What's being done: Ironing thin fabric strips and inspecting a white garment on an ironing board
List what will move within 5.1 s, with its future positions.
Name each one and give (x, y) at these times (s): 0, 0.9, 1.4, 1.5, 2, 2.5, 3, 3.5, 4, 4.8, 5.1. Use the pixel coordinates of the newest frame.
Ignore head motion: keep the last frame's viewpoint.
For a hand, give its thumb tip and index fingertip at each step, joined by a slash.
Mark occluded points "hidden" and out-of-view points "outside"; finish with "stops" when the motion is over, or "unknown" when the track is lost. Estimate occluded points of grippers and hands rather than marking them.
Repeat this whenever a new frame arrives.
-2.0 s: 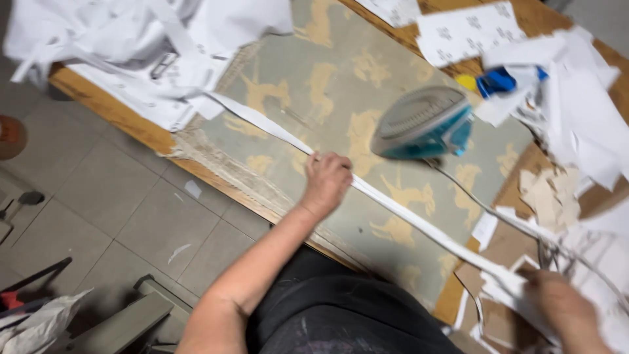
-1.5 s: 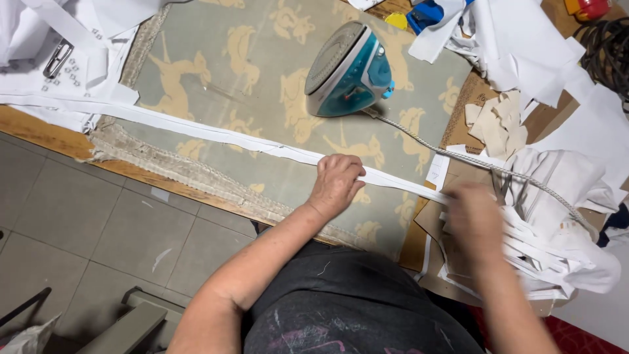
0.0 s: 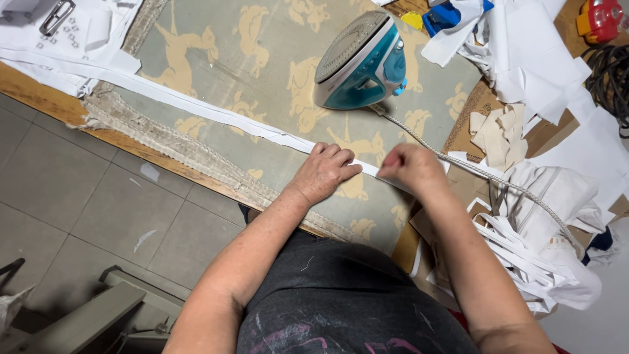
teal and white steam iron: (360, 64) (359, 69) (411, 205) (409, 202) (389, 187) (381, 182) (365, 175) (356, 174) (341, 162) (333, 156) (325, 151)
long thin white fabric strip: (305, 147) (304, 150) (301, 148) (298, 147) (269, 134) (267, 134) (243, 126) (238, 123) (234, 121) (206, 113) (203, 111)
left hand: (351, 164)/(354, 170) (353, 175)/(357, 175) (351, 167)/(354, 173) (349, 165)/(352, 170) (323, 156)/(317, 153) (322, 156)/(314, 155) (303, 162)/(297, 149) (295, 140)/(286, 141) (288, 141)/(284, 141) (267, 134)/(259, 132) (267, 134)/(257, 132)
right hand: (380, 177)/(386, 164) (372, 100)/(385, 80) (409, 212)/(433, 198) (410, 208)/(431, 192) (392, 199)/(407, 175) (382, 189)/(398, 170) (366, 184)/(383, 164) (361, 184)/(376, 161) (341, 170)/(359, 150) (332, 165)/(351, 144) (323, 160)/(342, 137)

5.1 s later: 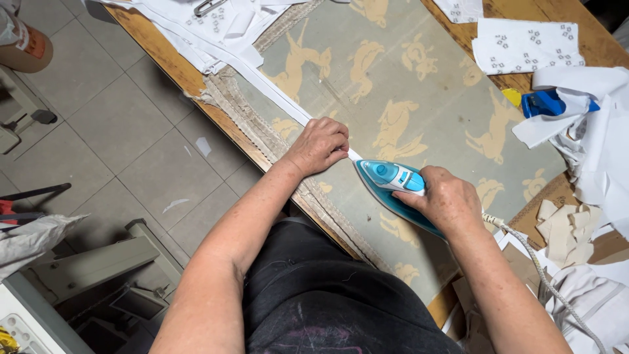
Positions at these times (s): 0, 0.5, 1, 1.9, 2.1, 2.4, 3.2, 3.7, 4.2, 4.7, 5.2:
teal and white steam iron: (403, 189) (389, 183) (385, 174) (370, 164) (366, 161) (360, 155) (341, 138) (335, 132) (328, 123) (326, 120) (343, 102)
long thin white fabric strip: (303, 117) (289, 106) (288, 105) (273, 92) (268, 87) (265, 85) (246, 66) (243, 64) (242, 63) (244, 65) (300, 112)
left hand: (350, 155)/(341, 150) (336, 145)/(332, 141) (333, 146)/(331, 142) (314, 132)/(312, 126) (312, 124)/(309, 121) (312, 123)/(307, 120) (294, 106)/(288, 102) (291, 105)/(284, 101) (285, 102)/(279, 99) stops
right hand: (399, 197)/(421, 181) (387, 193)/(408, 175) (382, 179)/(404, 165) (367, 170)/(389, 154) (364, 169)/(386, 152) (357, 161)/(379, 145) (337, 143)/(360, 128) (331, 137)/(353, 123) (324, 128)/(346, 117) (319, 125)/(343, 118) (332, 101)/(363, 97)

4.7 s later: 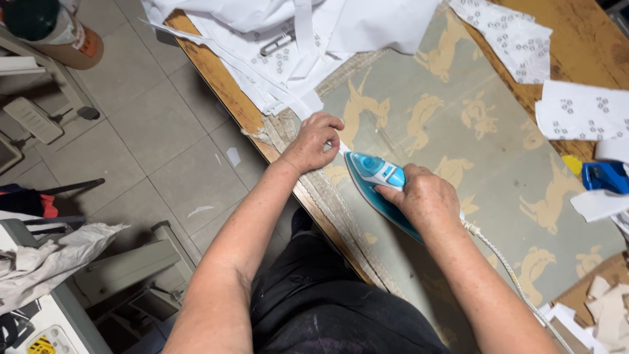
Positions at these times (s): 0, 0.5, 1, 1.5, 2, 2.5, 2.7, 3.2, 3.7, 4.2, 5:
teal and white steam iron: (387, 185) (407, 168) (521, 195) (534, 206) (534, 206) (534, 206) (534, 206) (534, 206) (534, 206) (558, 254) (518, 338)
long thin white fabric strip: (305, 111) (354, 163) (386, 196) (404, 215) (442, 261) (487, 306) (479, 297) (476, 292) (478, 295) (482, 300) (462, 276)
left hand: (338, 149)/(334, 147) (337, 149)/(333, 148) (337, 148)/(337, 149) (337, 147)/(335, 149) (431, 249)/(434, 248) (475, 297)/(471, 296) (470, 297)/(470, 290) (470, 282)/(460, 278) (471, 285)/(463, 278) (472, 286)/(468, 279) (450, 277)/(445, 264)
right hand: (381, 190)/(404, 183) (396, 167)/(427, 165) (530, 224)/(546, 214) (451, 271)/(462, 275) outside (498, 332)/(502, 327) (484, 305)/(489, 304) (483, 307)/(489, 306) (506, 286)/(520, 278) (569, 283)/(599, 271) outside/(543, 339)

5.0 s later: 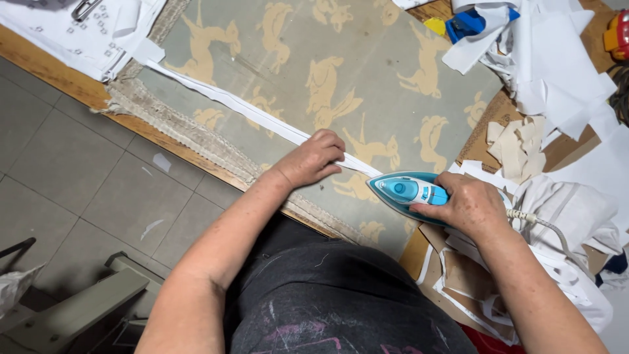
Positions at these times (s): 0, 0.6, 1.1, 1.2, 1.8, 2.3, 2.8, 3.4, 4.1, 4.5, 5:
teal and white steam iron: (418, 198) (391, 185) (373, 173) (369, 171) (350, 158) (337, 147) (324, 140) (305, 128) (295, 120) (292, 117) (288, 117)
long thin white fabric strip: (356, 164) (343, 156) (327, 148) (322, 145) (305, 136) (279, 121) (271, 116) (257, 106) (228, 88) (224, 81) (224, 82)
left hand: (344, 170)/(338, 160) (334, 153)/(323, 152) (319, 146)/(312, 140) (310, 140)/(303, 137) (300, 133)/(290, 132) (267, 118)/(263, 113) (261, 110)/(252, 111) (254, 111)/(243, 104) (188, 73)/(186, 68) (192, 57)/(184, 63) (193, 62)/(189, 62)
right hand: (417, 212)/(437, 188) (388, 197)/(410, 174) (366, 185)/(391, 162) (363, 183)/(389, 161) (337, 166)/(366, 146) (326, 156)/(353, 134) (311, 147)/(339, 125) (290, 134)/(319, 112) (279, 126)/(308, 103) (277, 123)/(306, 100) (272, 123)/(300, 101)

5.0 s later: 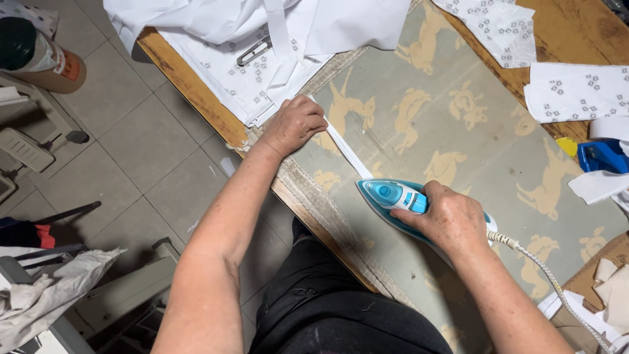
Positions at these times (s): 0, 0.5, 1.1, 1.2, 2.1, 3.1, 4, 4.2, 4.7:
teal and white steam iron: (404, 206) (393, 195) (379, 176) (378, 174) (384, 155) (518, 197) stops
long thin white fabric strip: (348, 152) (344, 148) (333, 134) (332, 132) (345, 150) (415, 222) (482, 300) (471, 291) (493, 312)
left hand: (327, 129)/(322, 127) (324, 125)/(320, 123) (322, 126)/(319, 124) (322, 126)/(319, 123) (320, 127)/(318, 124) (324, 129)/(322, 127) (429, 260)/(425, 261) stops
right hand: (396, 216)/(424, 199) (384, 205)/(412, 189) (369, 182)/(399, 170) (367, 180)/(398, 167) (367, 153)/(406, 150) (457, 274)/(470, 274) (487, 312)/(488, 306) (470, 300)/(476, 299) (513, 231)/(541, 217)

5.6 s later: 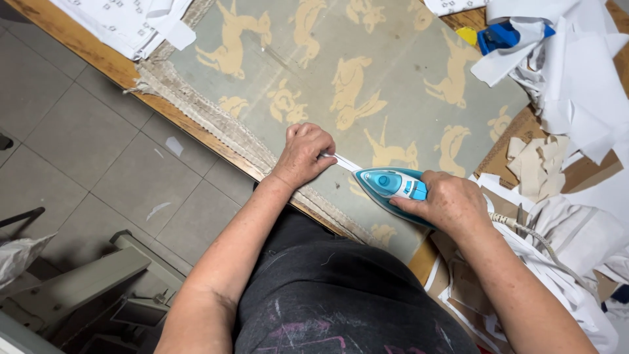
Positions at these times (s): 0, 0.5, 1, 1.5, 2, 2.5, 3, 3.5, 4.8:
teal and white steam iron: (403, 194) (388, 186) (369, 172) (357, 163) (345, 148) (370, 166) (369, 169) (368, 169) (334, 142)
long thin white fabric strip: (346, 163) (335, 157) (318, 145) (313, 141) (317, 143) (321, 145) (317, 144) (317, 145) hidden
left hand: (334, 160)/(330, 153) (320, 150)/(318, 147) (310, 148)/(307, 143) (287, 128)/(292, 118) (290, 136)/(284, 124) (317, 149)/(310, 140) (312, 145)/(311, 136) (310, 142)/(313, 140) (255, 121)/(253, 106)
right hand: (396, 205)/(425, 192) (382, 198)/(412, 184) (356, 180)/(389, 168) (345, 170)/(376, 160) (328, 153)/(362, 145) (359, 172)/(393, 167) (358, 174)/(390, 167) (358, 176)/(389, 167) (321, 151)/(354, 141)

